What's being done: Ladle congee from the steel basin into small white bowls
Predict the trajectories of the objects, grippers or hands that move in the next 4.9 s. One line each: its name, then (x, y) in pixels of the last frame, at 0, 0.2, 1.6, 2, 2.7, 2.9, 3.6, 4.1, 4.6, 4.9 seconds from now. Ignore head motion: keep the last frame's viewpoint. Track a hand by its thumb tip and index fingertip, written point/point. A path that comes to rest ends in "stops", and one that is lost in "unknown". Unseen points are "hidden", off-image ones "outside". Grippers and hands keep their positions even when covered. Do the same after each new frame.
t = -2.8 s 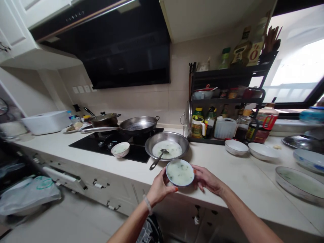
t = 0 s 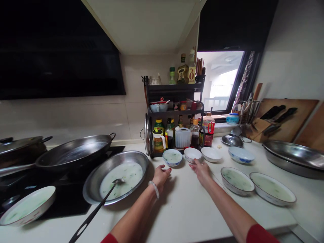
small white bowl: (192, 155) (192, 155) (142, 219) (139, 216) (139, 210) (138, 219) (139, 214) stops
long steel ladle: (101, 205) (101, 205) (101, 205) (101, 205) (99, 198) (118, 185) (142, 174) (145, 172) (155, 169) (166, 183)
left hand: (172, 168)/(166, 165) (173, 186)/(168, 183) (131, 224)/(133, 215) (131, 219)/(133, 206) (126, 217)/(137, 210) (131, 217)/(137, 205) (131, 218)/(134, 205) stops
right hand: (192, 157)/(195, 156) (195, 154)/(196, 153) (155, 219)/(151, 211) (151, 213)/(149, 204) (76, 236)/(79, 227) (108, 191)/(111, 196) (149, 162)/(149, 167) (154, 160)/(154, 165) (164, 157)/(165, 162) (175, 168)/(176, 174)

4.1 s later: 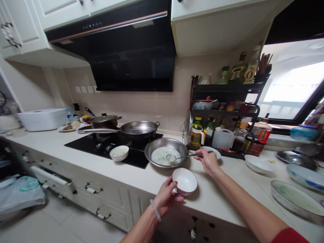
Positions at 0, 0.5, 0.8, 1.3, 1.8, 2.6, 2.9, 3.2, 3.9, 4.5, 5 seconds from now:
small white bowl: (184, 182) (184, 182) (184, 181) (184, 182) (180, 182) (171, 181) (173, 181) (174, 181) (175, 183) stops
long steel ladle: (187, 156) (198, 156) (209, 168) (210, 189) (197, 158) (181, 157) (184, 158) (185, 158) (197, 159) (205, 191) (194, 160)
left hand: (179, 181)/(177, 175) (178, 181)/(177, 176) (178, 181)/(177, 175) (178, 182)/(177, 177) (174, 183)/(172, 177) (164, 183)/(163, 177) (166, 183)/(164, 177) (167, 183)/(165, 178) (169, 184)/(165, 179) stops
right hand: (198, 148)/(198, 152) (211, 147)/(211, 151) (223, 157)/(222, 162) (229, 196)/(219, 192) (212, 153)/(206, 157) (191, 150)/(188, 154) (194, 151)/(192, 154) (195, 151)/(194, 154) (212, 152)/(212, 156) (226, 203)/(217, 198) (206, 155)/(202, 159)

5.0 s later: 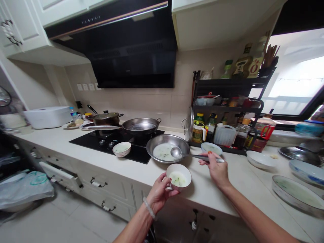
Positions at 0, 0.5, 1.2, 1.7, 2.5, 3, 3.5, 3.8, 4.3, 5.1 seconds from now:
long steel ladle: (195, 156) (183, 156) (187, 154) (192, 153) (205, 182) (192, 155) (182, 155) (185, 154) stops
right hand: (208, 151)/(203, 155) (192, 148)/(190, 152) (198, 146)/(197, 149) (204, 147)/(204, 149) (225, 192)/(215, 188) (201, 148)/(199, 153) (191, 148)/(189, 151) (196, 148)/(194, 151) stops

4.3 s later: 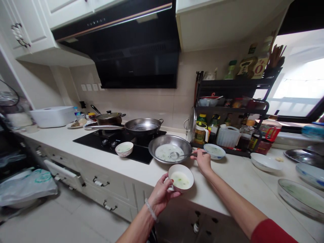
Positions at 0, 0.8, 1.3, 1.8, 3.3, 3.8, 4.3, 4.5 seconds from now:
long steel ladle: (187, 155) (187, 154) (188, 155) (188, 154) (191, 155) (196, 153) (209, 172) (208, 184)
right hand: (196, 148)/(194, 151) (197, 148)/(194, 151) (198, 148)/(195, 151) (197, 148)/(195, 151) (202, 148)/(201, 151) (207, 147)/(208, 150) (225, 164)/(218, 168) (228, 188)/(217, 187)

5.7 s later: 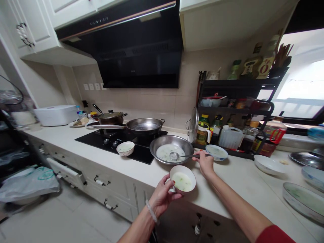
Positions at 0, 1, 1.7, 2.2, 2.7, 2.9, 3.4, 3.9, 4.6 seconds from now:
long steel ladle: (188, 156) (191, 156) (198, 155) (215, 181) (211, 165) (198, 158) (186, 157) (190, 157) (191, 158)
right hand: (199, 149)/(196, 153) (202, 149)/(201, 153) (212, 149)/(212, 153) (233, 177)/(223, 179) (231, 162)/(222, 165) (209, 151)/(205, 156) (196, 150)/(193, 154) (201, 151)/(200, 154) (202, 152)/(201, 155)

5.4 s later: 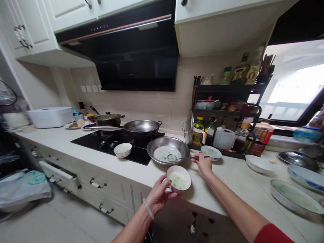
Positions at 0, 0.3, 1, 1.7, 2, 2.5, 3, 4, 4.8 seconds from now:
long steel ladle: (187, 158) (189, 155) (204, 177) (188, 154) (180, 154) (184, 156) (186, 156) (187, 156) (208, 168)
right hand: (198, 152)/(197, 154) (200, 150)/(200, 152) (222, 173)/(214, 176) (196, 148)/(193, 153) (187, 150)/(185, 153) (194, 150)/(193, 152) (197, 151)/(195, 153) (199, 150)/(198, 153) (223, 158)/(221, 164)

